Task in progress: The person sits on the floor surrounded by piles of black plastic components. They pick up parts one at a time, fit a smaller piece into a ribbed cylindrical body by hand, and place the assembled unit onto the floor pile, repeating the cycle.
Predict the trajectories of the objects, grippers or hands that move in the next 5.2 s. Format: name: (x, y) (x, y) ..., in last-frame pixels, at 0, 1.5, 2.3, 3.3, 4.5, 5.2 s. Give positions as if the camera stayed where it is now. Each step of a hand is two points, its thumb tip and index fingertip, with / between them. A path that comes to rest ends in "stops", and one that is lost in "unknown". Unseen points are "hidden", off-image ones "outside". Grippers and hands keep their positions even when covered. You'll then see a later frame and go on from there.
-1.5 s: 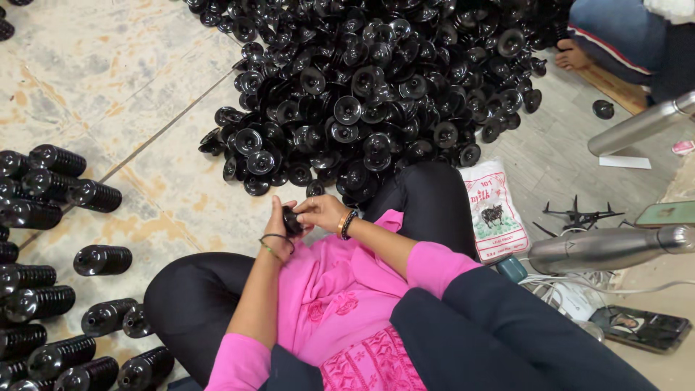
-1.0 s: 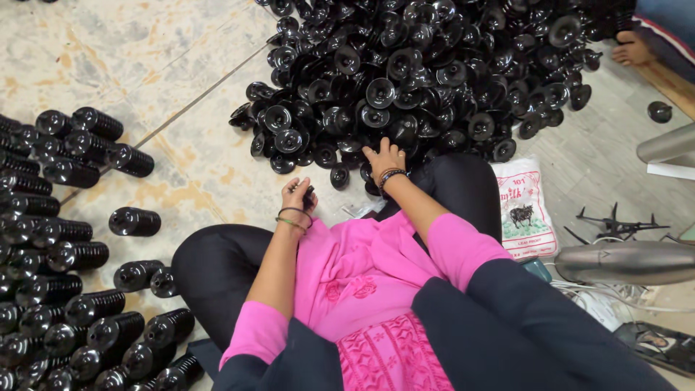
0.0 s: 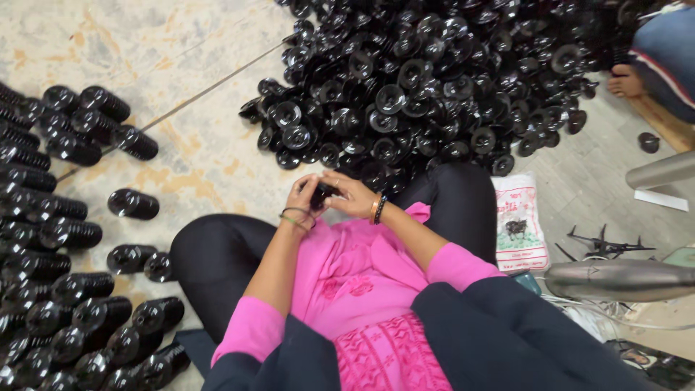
ribbed stack of black plastic discs: (321, 195) (323, 193) (326, 196) (322, 193) (330, 183) (307, 184)
left hand: (316, 176)/(315, 174) (315, 174)/(317, 175) (338, 192)/(328, 180) (308, 166)/(315, 172) (313, 166)/(319, 162) (299, 163)/(302, 168)
right hand: (327, 200)/(319, 178) (326, 182)/(324, 173) (335, 184)/(333, 188) (330, 184)/(325, 181) (326, 192)/(336, 174) (337, 173)/(339, 158)

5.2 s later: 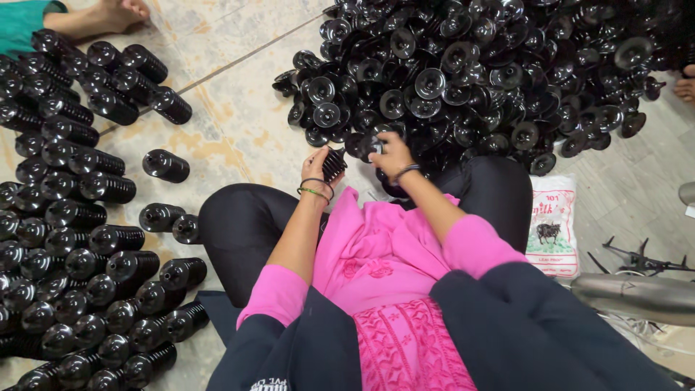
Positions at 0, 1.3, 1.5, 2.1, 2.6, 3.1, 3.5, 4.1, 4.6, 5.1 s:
ribbed stack of black plastic discs: (332, 164) (318, 163) (318, 164) (327, 164) (346, 164) (342, 164) (330, 161) (348, 163) (346, 170) (276, 184)
left hand: (326, 142)/(328, 147) (319, 143)/(302, 149) (319, 146)/(304, 153) (330, 146)/(321, 151) (352, 158)/(342, 150) (352, 158)/(339, 147) (330, 144)/(319, 145) (335, 140)/(340, 139) (343, 166)/(335, 137) (277, 163)/(280, 138)
right hand: (364, 156)/(367, 140) (329, 130)/(310, 115) (336, 134)/(320, 124) (391, 156)/(389, 138) (368, 164)/(364, 149) (364, 153)/(360, 158) (362, 164)/(368, 160) (367, 158)/(363, 149) (347, 166)/(339, 157) (377, 162)/(376, 151)

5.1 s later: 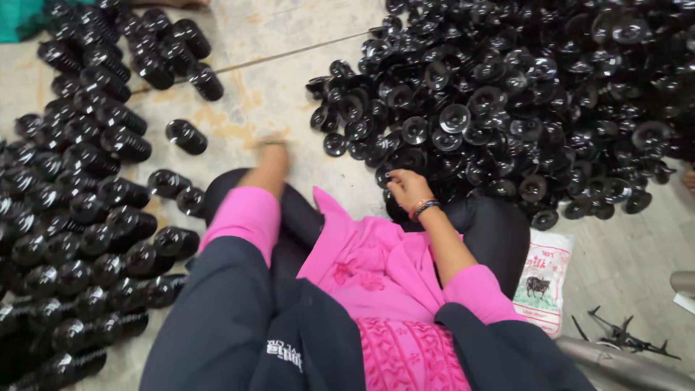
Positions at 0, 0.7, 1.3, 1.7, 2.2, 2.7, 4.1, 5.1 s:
ribbed stack of black plastic discs: (287, 179) (187, 174) stops
ribbed stack of black plastic discs: hidden hidden hidden (310, 172) (336, 180) (346, 193) (352, 177) (353, 185)
black plastic disc: hidden hidden (335, 147) (335, 147) (358, 167) hidden hidden hidden
left hand: (290, 161)/(299, 138) (364, 182)/(353, 165) (342, 157)/(349, 169) (298, 144)/(306, 152) (316, 151)/(335, 154) (352, 165)/(354, 168) (364, 165)/(358, 159) (364, 175)/(360, 169)
right hand: (387, 183)/(388, 171) (343, 132)/(338, 117) (417, 138)/(414, 131) (331, 163)/(327, 148) (353, 163)/(352, 155) (351, 184)/(351, 187) (376, 163)/(370, 151) (369, 182)/(364, 176)

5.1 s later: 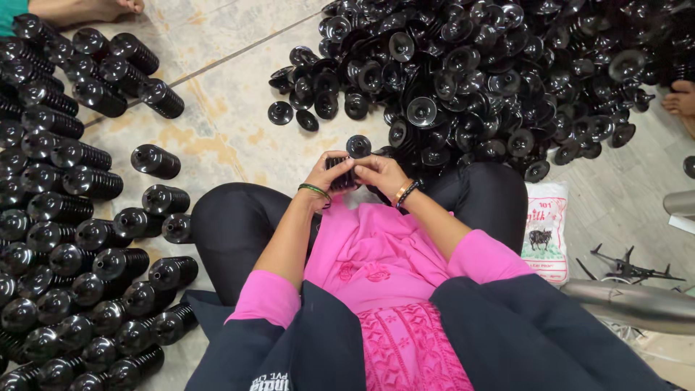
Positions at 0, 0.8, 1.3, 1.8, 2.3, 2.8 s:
ribbed stack of black plastic discs: (340, 173) (335, 167) (313, 159) (332, 160) (339, 162) (320, 156)
black plastic disc: hidden hidden hidden (366, 143) (348, 138) (354, 148)
left hand: (348, 161)/(343, 155) (339, 148)/(330, 148) (325, 142)/(308, 144) (336, 143)/(331, 144) (347, 152)/(336, 145) (324, 140)/(308, 142)
right hand: (355, 167)/(349, 161) (354, 152)/(352, 145) (349, 167)/(342, 158) (371, 136)/(370, 125) (360, 160)/(353, 145) (345, 180)/(341, 172)

